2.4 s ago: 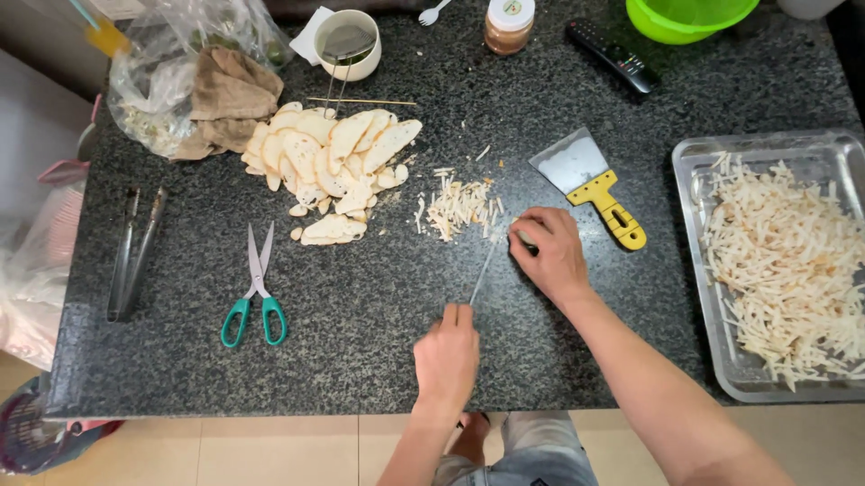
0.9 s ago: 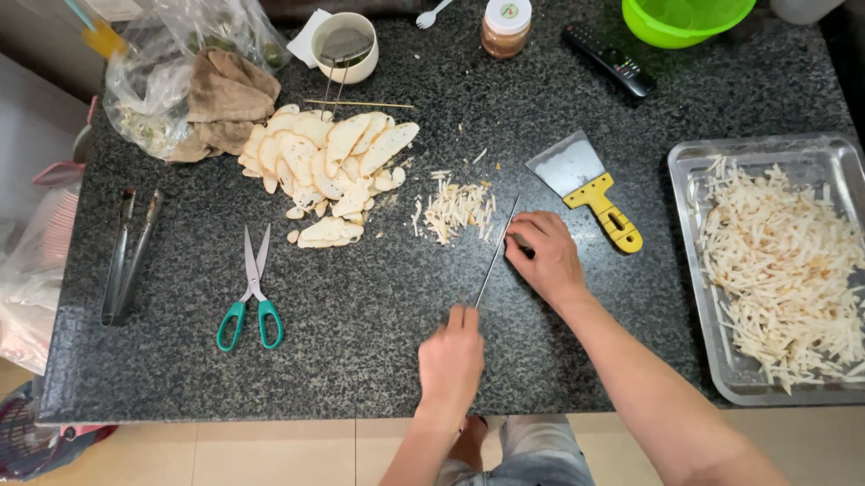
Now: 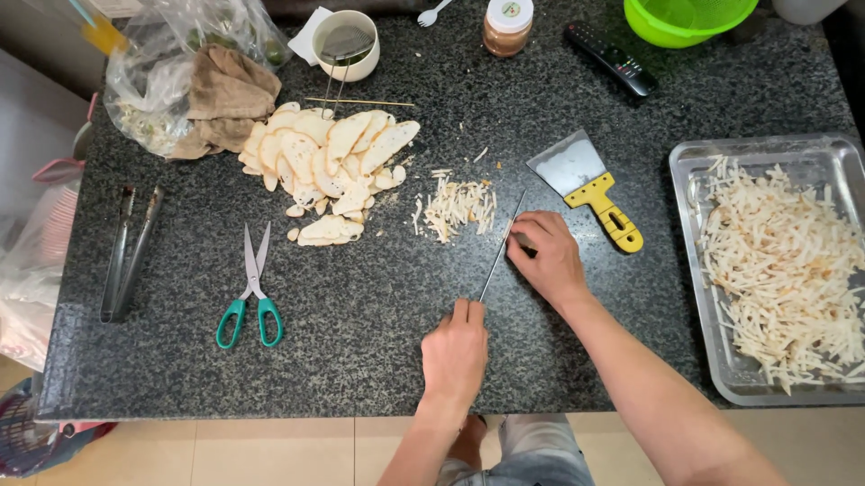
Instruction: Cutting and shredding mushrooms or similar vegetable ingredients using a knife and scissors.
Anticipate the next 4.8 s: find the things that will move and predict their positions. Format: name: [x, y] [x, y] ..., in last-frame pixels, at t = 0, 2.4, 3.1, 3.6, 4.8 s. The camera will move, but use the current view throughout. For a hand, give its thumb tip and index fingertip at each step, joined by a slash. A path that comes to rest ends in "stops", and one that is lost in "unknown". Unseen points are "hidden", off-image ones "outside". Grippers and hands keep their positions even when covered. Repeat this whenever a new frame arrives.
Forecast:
long thin-bladed knife: [493, 266] [228, 377] outside outside [475, 266]
small stack of pale slices: [519, 239] hidden hidden [526, 303] [539, 262]
left hand: [476, 329]/[475, 318] [257, 434]/[227, 420] outside outside [452, 328]/[448, 319]
right hand: [513, 242]/[514, 233] [440, 209]/[453, 178] outside [365, 198]/[372, 188] [530, 271]/[541, 241]

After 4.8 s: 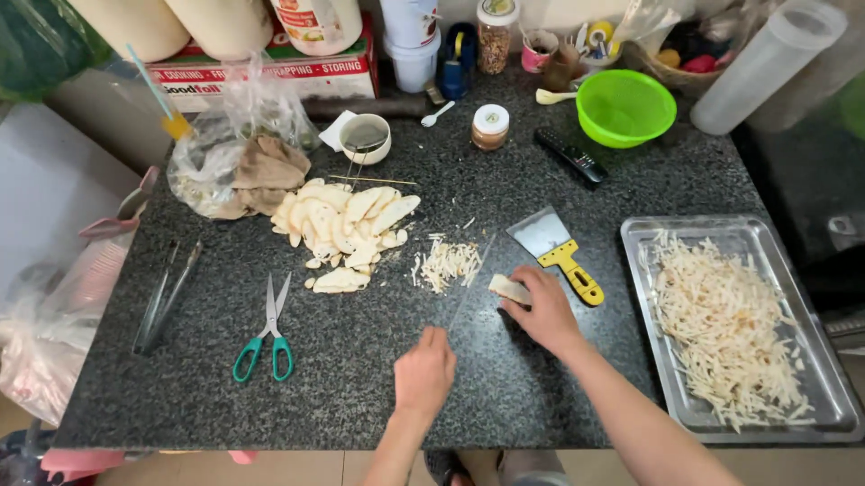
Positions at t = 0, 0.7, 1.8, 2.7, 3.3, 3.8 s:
long thin-bladed knife: [462, 300] [462, 286] [475, 288] [469, 295] [478, 286] [477, 282]
small stack of pale slices: [510, 289] [496, 262] [489, 256] stops
left hand: [443, 350]/[441, 343] [448, 331]/[444, 322] [461, 339]/[461, 328] [454, 350]/[455, 339] [467, 337]/[465, 327] [468, 336]/[465, 322]
right hand: [506, 306]/[514, 281] [490, 274]/[493, 269] [487, 268]/[486, 261] stops

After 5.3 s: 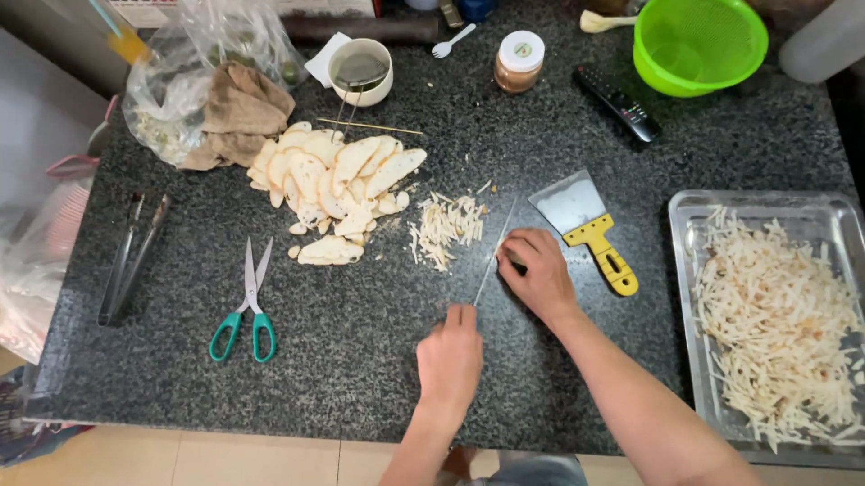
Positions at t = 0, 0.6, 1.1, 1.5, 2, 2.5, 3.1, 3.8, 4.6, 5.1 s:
long thin-bladed knife: [488, 270] [493, 266] [488, 280] [487, 280] [471, 278] [465, 279] stops
left hand: [465, 335]/[466, 322] [473, 328]/[473, 315] [465, 343]/[468, 327] [462, 345]/[467, 331] [452, 337]/[451, 328] [446, 326]/[441, 320] [447, 316]/[440, 312] [448, 322]/[438, 317] [442, 326]/[437, 320] [440, 325]/[435, 322]

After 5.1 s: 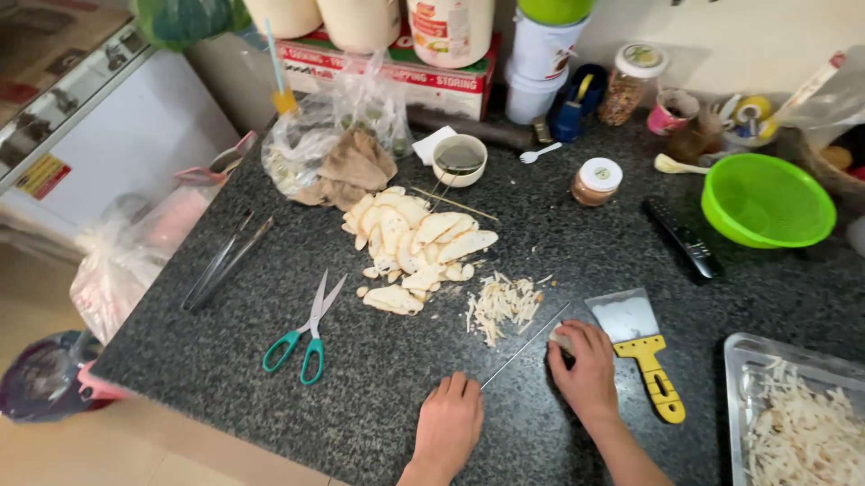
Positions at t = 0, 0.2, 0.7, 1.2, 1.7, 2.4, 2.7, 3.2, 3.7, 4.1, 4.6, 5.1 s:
long thin-bladed knife: [511, 359] [508, 357] [513, 336] [524, 357] [529, 351] [543, 358] [548, 348] [544, 356] [542, 362] [544, 358] [547, 353] [542, 366]
left hand: [478, 401]/[474, 396] [477, 398]/[474, 392] [476, 393]/[474, 388] [498, 409]/[494, 402] [502, 398]/[496, 393] [514, 415]/[514, 404] [520, 404]/[522, 391] [514, 415]/[519, 402] [514, 421]/[517, 406] [517, 418]/[518, 406] [519, 415]/[521, 399] [516, 420]/[515, 407]

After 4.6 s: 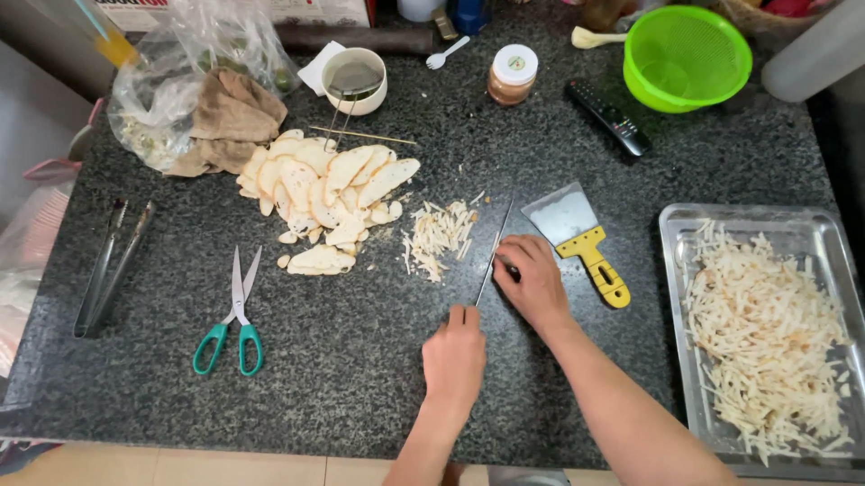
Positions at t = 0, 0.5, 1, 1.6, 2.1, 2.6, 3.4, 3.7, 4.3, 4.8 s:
long thin-bladed knife: [488, 270] [485, 285] [488, 278] [483, 287] [485, 280] [488, 272] [487, 274] [478, 287] [487, 282] [488, 276]
left hand: [471, 337]/[470, 322] [468, 344]/[465, 332] [471, 336]/[469, 328] [467, 354]/[468, 337] [470, 341]/[467, 330] [472, 335]/[471, 324] [468, 338]/[467, 324] [459, 350]/[457, 336] [471, 342]/[468, 330] [470, 338]/[469, 326]

